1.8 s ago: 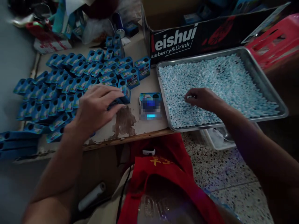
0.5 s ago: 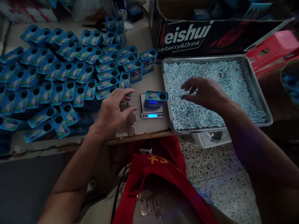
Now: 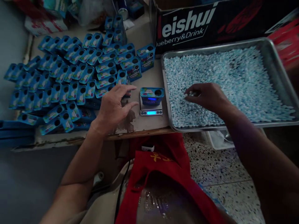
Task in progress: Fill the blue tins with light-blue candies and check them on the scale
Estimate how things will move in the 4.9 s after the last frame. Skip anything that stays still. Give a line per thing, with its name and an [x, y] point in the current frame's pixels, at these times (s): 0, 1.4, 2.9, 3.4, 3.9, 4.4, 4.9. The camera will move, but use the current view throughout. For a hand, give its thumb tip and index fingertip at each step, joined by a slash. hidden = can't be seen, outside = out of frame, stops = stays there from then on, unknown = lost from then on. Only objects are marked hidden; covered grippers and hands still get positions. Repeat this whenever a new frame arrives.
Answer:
left hand: [138, 102]/[138, 90] [136, 105]/[136, 93] [142, 102]/[143, 86] [139, 102]/[138, 87] [138, 103]/[134, 88] [142, 102]/[145, 85] [152, 104]/[159, 87]
right hand: [185, 98]/[183, 96] [193, 96]/[192, 95] [175, 96]/[172, 91] [183, 98]/[176, 97] [167, 89]/[157, 90] [185, 99]/[183, 99] [182, 95]/[180, 93]

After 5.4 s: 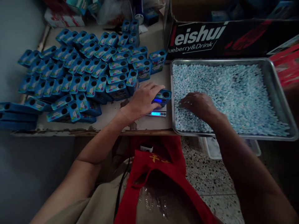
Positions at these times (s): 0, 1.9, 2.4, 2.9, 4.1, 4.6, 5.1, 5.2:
blue candy tin: [162, 97] hidden hidden hidden [33, 96] stops
blue candy tin: [158, 61] [158, 98] stops
small handful of light-blue candies: hidden hidden hidden [196, 101] [172, 90] [167, 95] stops
right hand: [180, 104]/[178, 105] [166, 102]/[165, 102] [185, 107]/[186, 99] [192, 106]/[189, 103] [168, 94]/[163, 94] [169, 90]/[167, 91] [201, 105]/[200, 103] [198, 107]/[197, 108]

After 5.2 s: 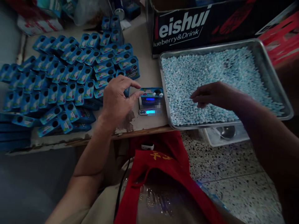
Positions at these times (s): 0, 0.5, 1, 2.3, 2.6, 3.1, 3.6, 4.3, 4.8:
blue candy tin: [151, 96] [151, 96] [151, 96] [151, 96] [151, 96] [165, 92] [149, 94] [148, 97] [148, 97]
left hand: [144, 90]/[140, 90] [150, 93]/[149, 92] [150, 94]/[151, 91] [145, 97]/[134, 82] [152, 102]/[149, 84] [157, 91]/[170, 87] [153, 96]/[148, 86] [121, 115]/[120, 111] [112, 124]/[112, 119]
right hand: [192, 100]/[192, 101] [169, 95]/[172, 95] [164, 97]/[164, 93] [193, 91]/[195, 88] [168, 93]/[169, 92] [177, 83]/[174, 91] [177, 94]/[175, 88] [155, 88]/[156, 87] [175, 93]/[176, 91]

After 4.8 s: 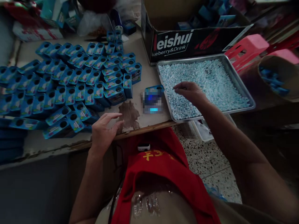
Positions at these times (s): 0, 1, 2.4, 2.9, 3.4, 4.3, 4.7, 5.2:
blue candy tin: [154, 94] [154, 94] outside hidden hidden [41, 89] stops
blue candy tin: [128, 85] [128, 85] [135, 90] [153, 91] stops
small handful of light-blue candies: hidden hidden hidden hidden hidden [188, 87] [173, 80] [165, 85]
left hand: [122, 120]/[122, 116] [136, 119]/[136, 112] outside [12, 67]/outside [81, 83]/[45, 59] [135, 103]/[137, 94] [139, 100]/[140, 90] [137, 100]/[138, 91]
right hand: [174, 92]/[174, 90] [156, 84]/[158, 86] [139, 90]/[139, 92] [159, 91]/[158, 93] [171, 93]/[170, 89] [182, 92]/[184, 90] [167, 86]/[167, 85] [159, 88]/[157, 88]

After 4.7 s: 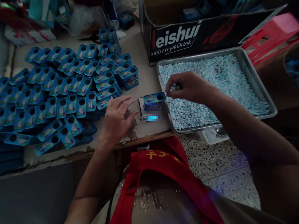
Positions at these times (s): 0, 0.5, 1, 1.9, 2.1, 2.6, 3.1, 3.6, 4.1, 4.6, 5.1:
small handful of light-blue candies: [175, 88] [165, 93] hidden hidden hidden hidden hidden hidden hidden hidden hidden
single light-blue candy: hidden [157, 128] [157, 128] [152, 106] [165, 96] [158, 98] hidden hidden hidden hidden hidden
left hand: [135, 110]/[136, 100] [133, 110]/[135, 101] [149, 125]/[151, 124] [146, 106]/[145, 106] [156, 94]/[157, 93] [149, 97]/[150, 97] [146, 90]/[147, 90] [155, 91]/[155, 91] [117, 106]/[117, 108] [121, 104]/[120, 107] [139, 99]/[137, 103]
right hand: [168, 95]/[167, 94] [158, 97]/[155, 97] [178, 89]/[179, 86] [184, 95]/[178, 94] [185, 95]/[179, 95] [183, 94]/[179, 95] [177, 107]/[172, 104] [177, 101]/[177, 100] [155, 98]/[155, 94] [159, 94]/[157, 90] [181, 108]/[178, 104]

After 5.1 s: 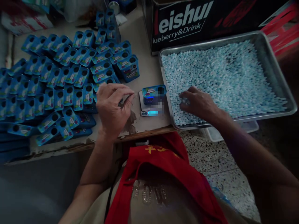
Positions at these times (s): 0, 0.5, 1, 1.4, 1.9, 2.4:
left hand: [135, 92]/[134, 96] [141, 96]/[141, 99] [125, 98]/[127, 100] [130, 96]/[132, 97] [136, 93]/[136, 95] [128, 97]/[129, 97]
right hand: [184, 103]/[180, 98] [177, 91]/[176, 89] [163, 87]/[156, 89] [178, 101]/[174, 96] [185, 92]/[181, 90] [165, 90]/[157, 91]

